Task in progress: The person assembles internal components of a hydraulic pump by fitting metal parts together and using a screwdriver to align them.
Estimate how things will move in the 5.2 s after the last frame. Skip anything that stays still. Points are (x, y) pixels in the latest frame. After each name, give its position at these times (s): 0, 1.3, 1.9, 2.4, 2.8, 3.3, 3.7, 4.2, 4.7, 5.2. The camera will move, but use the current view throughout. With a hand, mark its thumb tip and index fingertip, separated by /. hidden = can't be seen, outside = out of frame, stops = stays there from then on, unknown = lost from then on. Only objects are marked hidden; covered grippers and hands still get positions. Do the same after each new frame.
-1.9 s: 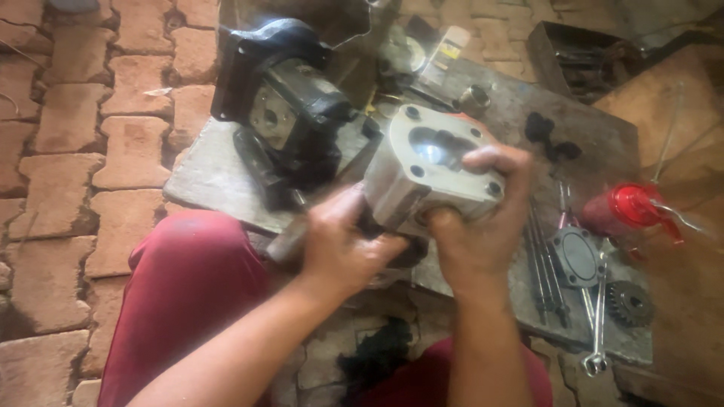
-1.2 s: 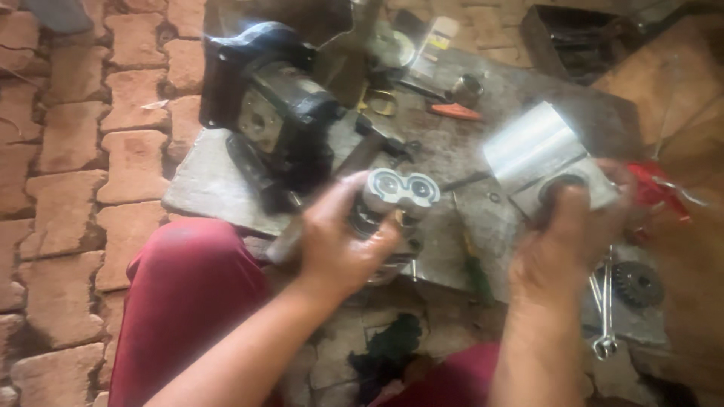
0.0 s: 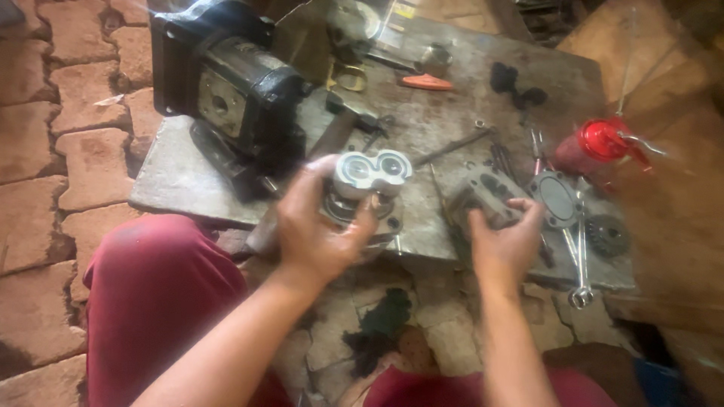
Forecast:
silver pump housing with figure-eight bore: (489, 201) (492, 218) stops
pump gear and bushing assembly on flange: (365, 198) (365, 199) (370, 190) (374, 175) (375, 175) (371, 173) (369, 174) (368, 173) (371, 169) (376, 175)
left hand: (369, 199)/(346, 160) (386, 248)/(323, 156) (387, 243)/(343, 164) (385, 226)/(350, 152) (386, 223)/(350, 148) (384, 222)/(351, 150) (385, 224)/(352, 148) (383, 223)/(347, 149) (382, 218)/(345, 144) (388, 224)/(351, 148)
right hand: (474, 214)/(512, 205) (357, 242)/(389, 160) (375, 257)/(381, 174) (358, 246)/(413, 166) (392, 228)/(430, 129) (380, 176)/(402, 138) (371, 183)/(402, 140) (373, 177)/(400, 138) (371, 177)/(401, 133) (477, 170)/(510, 124)

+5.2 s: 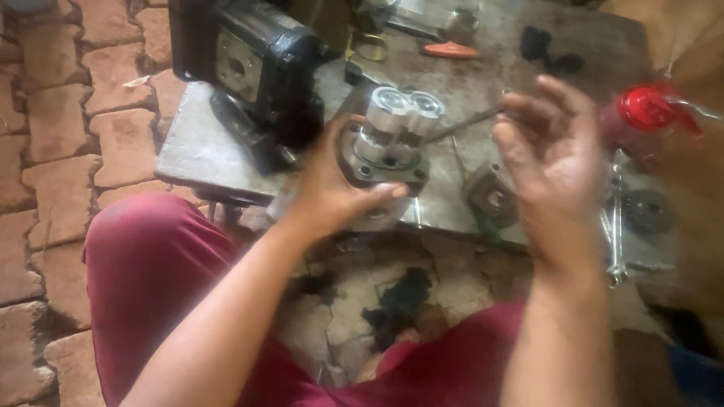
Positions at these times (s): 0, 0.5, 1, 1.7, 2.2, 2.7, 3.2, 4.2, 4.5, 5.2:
silver pump housing with figure-eight bore: (496, 192) (496, 192) (496, 192) (522, 178) (519, 173) (688, 125) (709, 105) (581, 151) (527, 171) (524, 170)
pump gear and bushing assembly on flange: (390, 144) (392, 146) (390, 148) (392, 150) (396, 150) (394, 156) (386, 158) (401, 208) (386, 196) (395, 159)
left hand: (402, 195)/(364, 117) (394, 201)/(366, 119) (398, 199)/(365, 118) (393, 212)/(361, 121) (397, 209)/(363, 119) (394, 210)/(364, 124) (389, 213)/(356, 122) (403, 269)/(372, 167) (379, 244)/(363, 161) (398, 208)/(367, 134)
right hand: (497, 132)/(536, 81) (375, 226)/(429, 140) (443, 198)/(483, 121) (499, 207)/(538, 149) (504, 190)/(541, 157) outside/(680, 104) outside/(689, 90) (628, 124)/(573, 96) (600, 128)/(563, 102) (649, 199)/(596, 119)

